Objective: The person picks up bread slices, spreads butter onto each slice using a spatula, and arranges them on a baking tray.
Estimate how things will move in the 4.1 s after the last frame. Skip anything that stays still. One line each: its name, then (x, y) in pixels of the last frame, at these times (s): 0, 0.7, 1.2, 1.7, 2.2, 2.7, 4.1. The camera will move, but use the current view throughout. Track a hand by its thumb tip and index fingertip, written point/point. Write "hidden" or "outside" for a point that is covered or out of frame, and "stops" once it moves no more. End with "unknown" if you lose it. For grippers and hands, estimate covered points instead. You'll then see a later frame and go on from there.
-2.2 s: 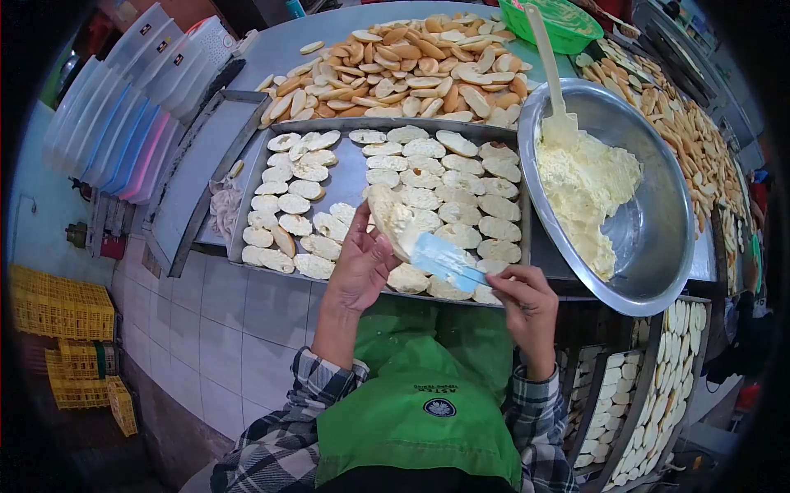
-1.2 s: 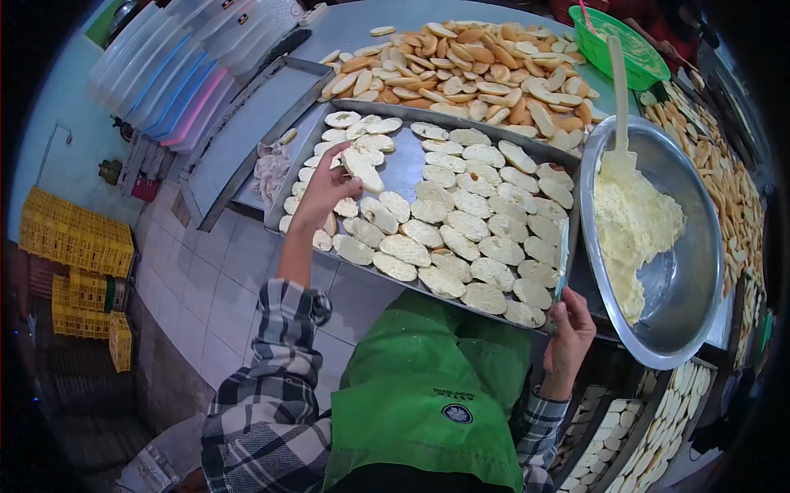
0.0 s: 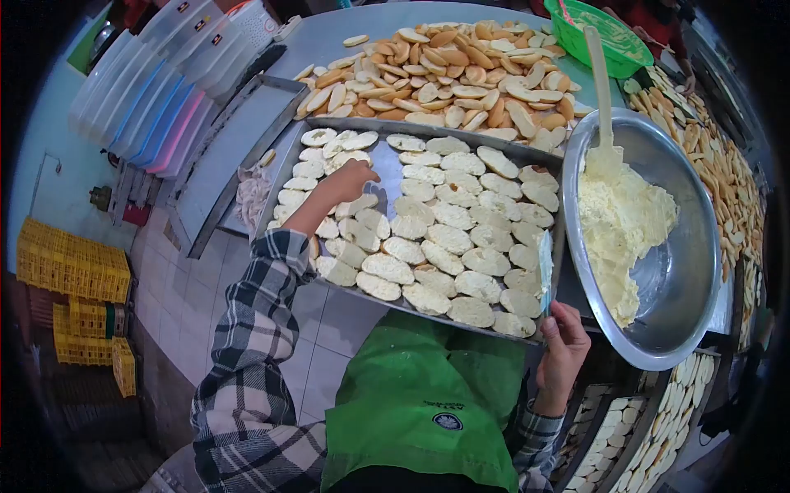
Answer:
light blue spatula: (546, 281) (522, 262) (519, 233) (508, 266) (499, 261) (487, 270) (512, 273)
oval bread slice: hidden hidden (482, 205) (452, 242) (432, 238) (462, 280) (443, 258)
left hand: (359, 186)/(377, 183) (453, 118)/(444, 108) (470, 196)/(487, 185) (452, 260)/(445, 212) (437, 259)/(426, 214) (449, 280)/(456, 245) (430, 268)/(436, 240)
right hand: (545, 320)/(553, 303) (534, 301)/(540, 285) (539, 279)/(537, 264) (531, 307)/(535, 292) (522, 310)/(526, 293) (516, 311)/(522, 295) (539, 312)/(542, 301)

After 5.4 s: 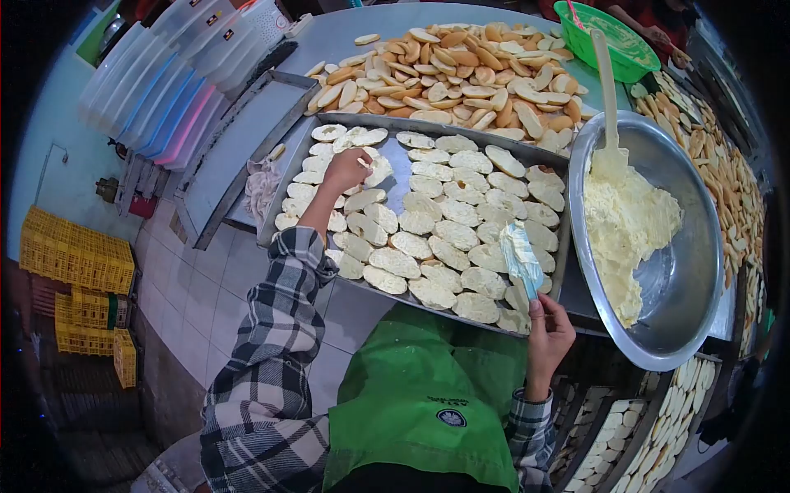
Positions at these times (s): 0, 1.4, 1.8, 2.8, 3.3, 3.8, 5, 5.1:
light blue spatula: (523, 265) (598, 269) (638, 273) (615, 293) (611, 222) (608, 233) (466, 285) (487, 285)
oval bread slice: (374, 166) hidden (388, 145) stops
long oval bread slice: hidden hidden hidden (395, 88) (399, 207) (407, 247) (418, 234) (416, 236)
left hand: (371, 171)/(368, 164) (416, 120)/(415, 106) (422, 118)/(432, 107) (397, 83)/(388, 77) (383, 201)/(396, 193) (391, 250)/(398, 224) (416, 258)/(410, 208) (410, 254)/(402, 205)
right hand: (535, 305)/(538, 296) (609, 316)/(619, 301) (656, 289)/(658, 291) (630, 297)/(636, 304) (624, 238)/(622, 252) (626, 250)/(625, 267) (511, 321)/(507, 301) (522, 321)/(517, 301)

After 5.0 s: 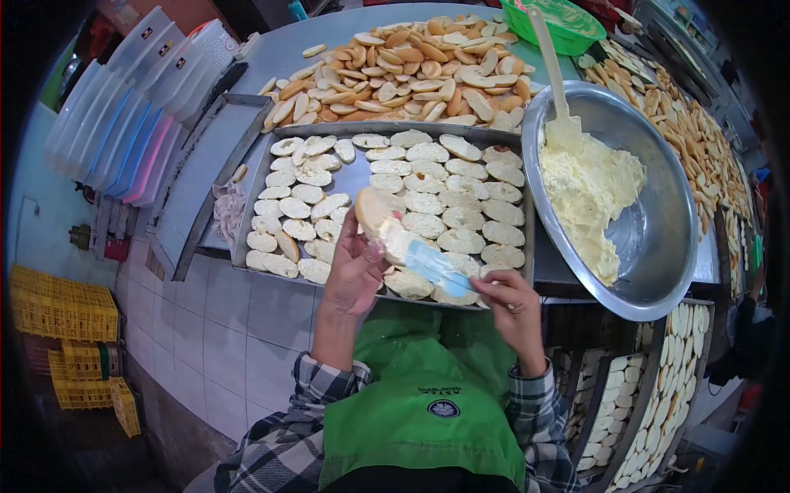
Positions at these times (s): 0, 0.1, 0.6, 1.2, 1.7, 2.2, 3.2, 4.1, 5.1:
light blue spatula: (437, 267) (458, 264) (448, 252) (378, 258) (520, 111) (532, 172) hidden (438, 258) (479, 241)
long oval bread slice: (381, 224) (380, 226) (428, 265) (428, 275) (425, 271) (421, 268) (412, 262) (415, 239) (425, 273)
left hand: (382, 247)/(371, 202) (377, 243)/(363, 200) (411, 262)/(408, 223) (406, 277)/(410, 246) (416, 273)/(416, 240) unknown
right hand: (488, 295)/(480, 275) (499, 293)/(490, 275) (484, 286)/(482, 266) (441, 244)/(440, 207) (561, 179)/(560, 141) (527, 180)/(523, 171) (564, 203)/(559, 202) (479, 291)/(473, 272) (509, 278)/(510, 259)

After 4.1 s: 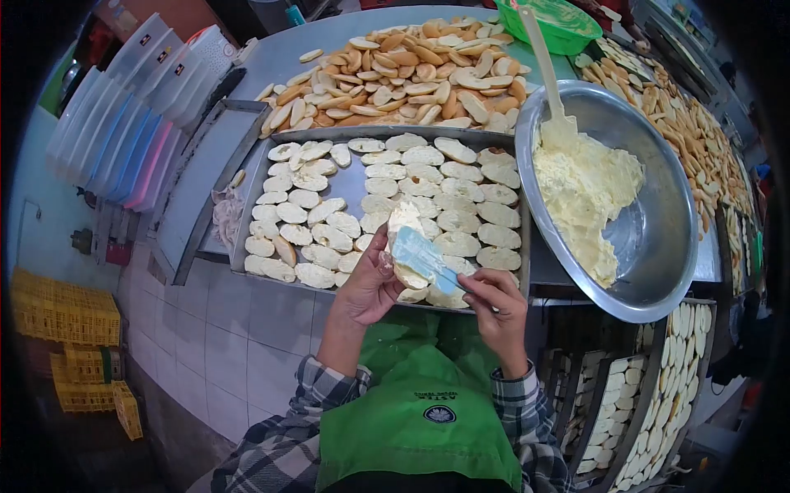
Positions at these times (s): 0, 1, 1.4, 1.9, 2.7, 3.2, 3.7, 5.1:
light blue spatula: (430, 263) (473, 244) (476, 253) (477, 253) (498, 249) (607, 221) (568, 231) (483, 249)
long oval bread slice: (406, 244) (416, 277) (335, 179) (346, 187) stops
left hand: (389, 263)/(392, 220) (399, 282)/(410, 256) (326, 178)/(331, 167) (336, 180)/(348, 176) (381, 137)/(370, 136) (427, 91)/(413, 89) (427, 90)/(414, 79) (421, 240)/(439, 218)
right hand: (471, 295)/(465, 276) (503, 281)/(503, 262) (508, 290)/(507, 270) (509, 289)/(509, 268) (548, 288)/(546, 263) (642, 251)/(636, 236) (597, 241)/(595, 245) (515, 285)/(517, 267)

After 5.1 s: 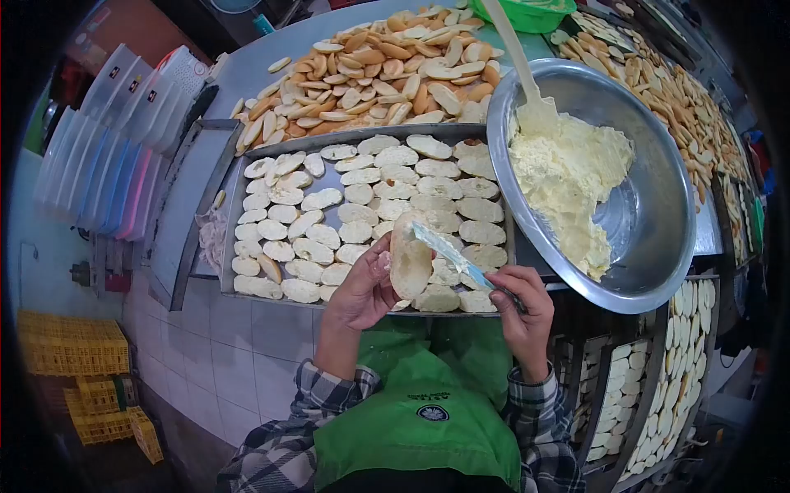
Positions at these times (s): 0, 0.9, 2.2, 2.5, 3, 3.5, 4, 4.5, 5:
light blue spatula: (454, 258) (450, 233) (463, 262) (466, 257) (445, 262) (460, 242) (437, 261) (448, 269) (434, 268)
bread slice with a hole: (410, 256) (407, 270) (375, 248) (367, 246) (398, 269) (401, 276) (402, 268) (400, 270) (406, 280)
left hand: (385, 256)/(407, 228) (383, 273)/(392, 231) (380, 274)/(353, 216) (380, 272)/(347, 218) (371, 257)/(379, 246) (384, 281)/(391, 246) (393, 282)/(383, 240) (390, 282)/(381, 243) (392, 281)/(394, 248)
right hand: (493, 292)/(492, 274) (506, 274)/(493, 256) (503, 297)/(500, 280) (509, 289)/(502, 274) (493, 294)/(488, 275) (512, 278)/(503, 263) (459, 303)/(460, 289) (488, 301)/(486, 291) (486, 295)/(483, 281)

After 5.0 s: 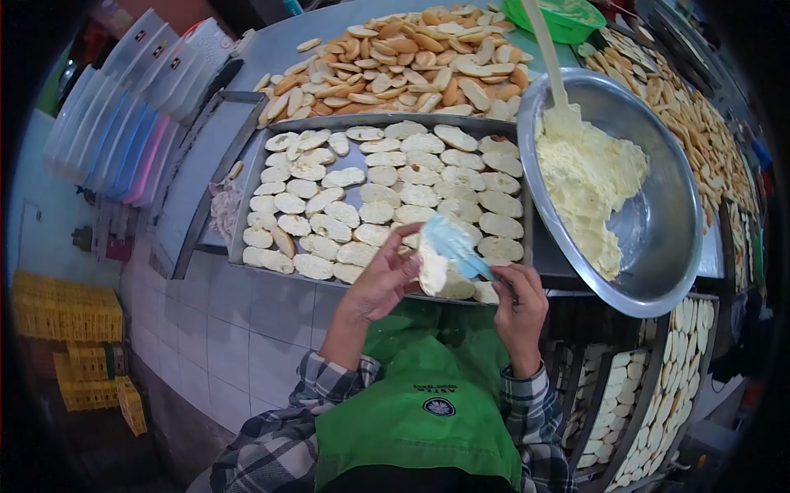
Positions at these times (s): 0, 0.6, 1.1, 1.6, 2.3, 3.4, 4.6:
light blue spatula: (459, 251) (496, 238) (498, 234) (496, 235) (498, 238) (488, 238) (641, 237)
bread slice with a hole: (433, 259) (313, 163) (339, 138) (337, 135) (342, 130) (337, 160) hidden
left hand: (421, 257)/(423, 227) (325, 166)/(303, 146) (349, 132)/(326, 127) (346, 127)/(324, 125) (349, 121)/(328, 120) (332, 171)/(317, 155) (410, 85)/(412, 76)
right hand: (507, 283)/(506, 268) (525, 282)/(528, 267) (529, 279)/(532, 263) (528, 278)/(530, 263) (530, 284)/(533, 268) (521, 283)/(523, 267) (654, 280)/(659, 266)

